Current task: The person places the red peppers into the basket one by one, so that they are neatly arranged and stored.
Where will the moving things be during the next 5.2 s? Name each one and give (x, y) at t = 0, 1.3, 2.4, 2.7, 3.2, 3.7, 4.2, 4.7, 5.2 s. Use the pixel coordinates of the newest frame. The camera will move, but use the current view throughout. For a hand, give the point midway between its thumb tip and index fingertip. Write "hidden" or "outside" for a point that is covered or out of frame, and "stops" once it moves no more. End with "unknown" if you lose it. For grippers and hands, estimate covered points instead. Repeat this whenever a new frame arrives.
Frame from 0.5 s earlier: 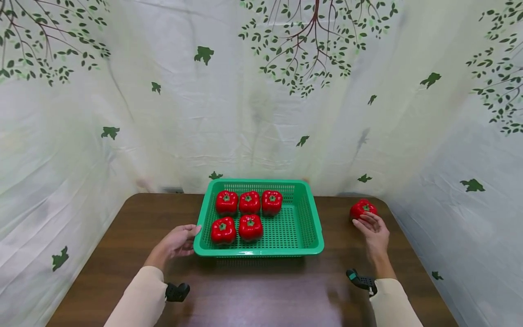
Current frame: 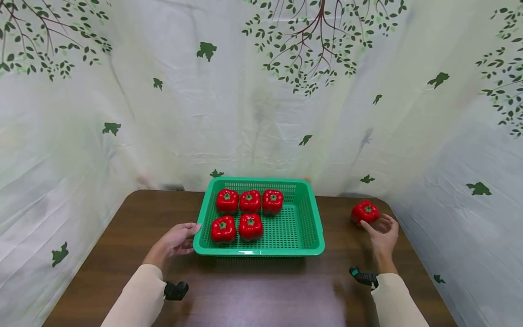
red bell pepper: (365, 213) (361, 214) (354, 216) (351, 217) (350, 219) (347, 217) (340, 214) (332, 209) (317, 208)
right hand: (365, 216) (357, 213) (351, 212) (349, 214) (346, 215) (342, 213) (335, 210) (326, 206) (312, 204)

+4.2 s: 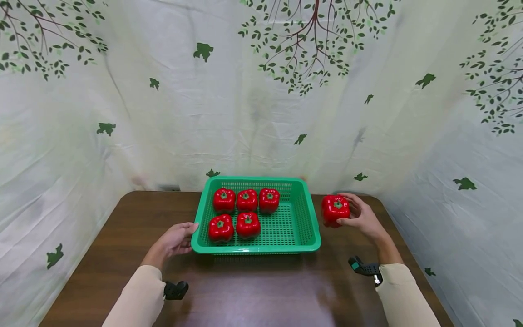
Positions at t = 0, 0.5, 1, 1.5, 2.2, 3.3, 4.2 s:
red bell pepper: (335, 210) (327, 206) (312, 205) (300, 208) (283, 211) (273, 220) (274, 221)
right hand: (330, 207) (321, 203) (308, 202) (296, 205) (277, 208) (266, 218) (272, 216)

